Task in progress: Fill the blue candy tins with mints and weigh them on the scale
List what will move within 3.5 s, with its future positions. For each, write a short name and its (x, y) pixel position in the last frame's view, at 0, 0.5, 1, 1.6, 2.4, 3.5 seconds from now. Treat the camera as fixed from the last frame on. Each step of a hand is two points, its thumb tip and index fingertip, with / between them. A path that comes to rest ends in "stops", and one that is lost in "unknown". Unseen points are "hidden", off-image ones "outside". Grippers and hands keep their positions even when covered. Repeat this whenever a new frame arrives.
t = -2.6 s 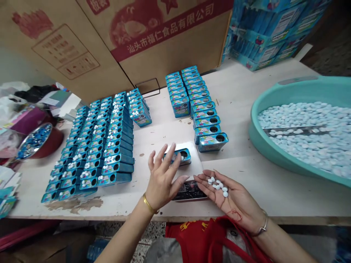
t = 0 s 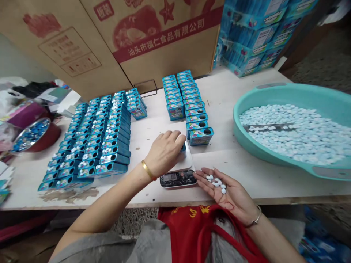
handful of white mints: (217, 183) (219, 194) (205, 180) (177, 166) (186, 173) (190, 168)
left hand: (186, 154)/(184, 145) (215, 193)/(213, 189) (171, 159)/(173, 146) (168, 154)/(169, 151) (161, 148)/(163, 144) (175, 159)/(179, 148)
right hand: (211, 171)/(203, 169) (206, 176)/(206, 177) (198, 169)/(192, 168) (172, 159)/(165, 157) (182, 165)/(176, 164) (186, 157)/(182, 159)

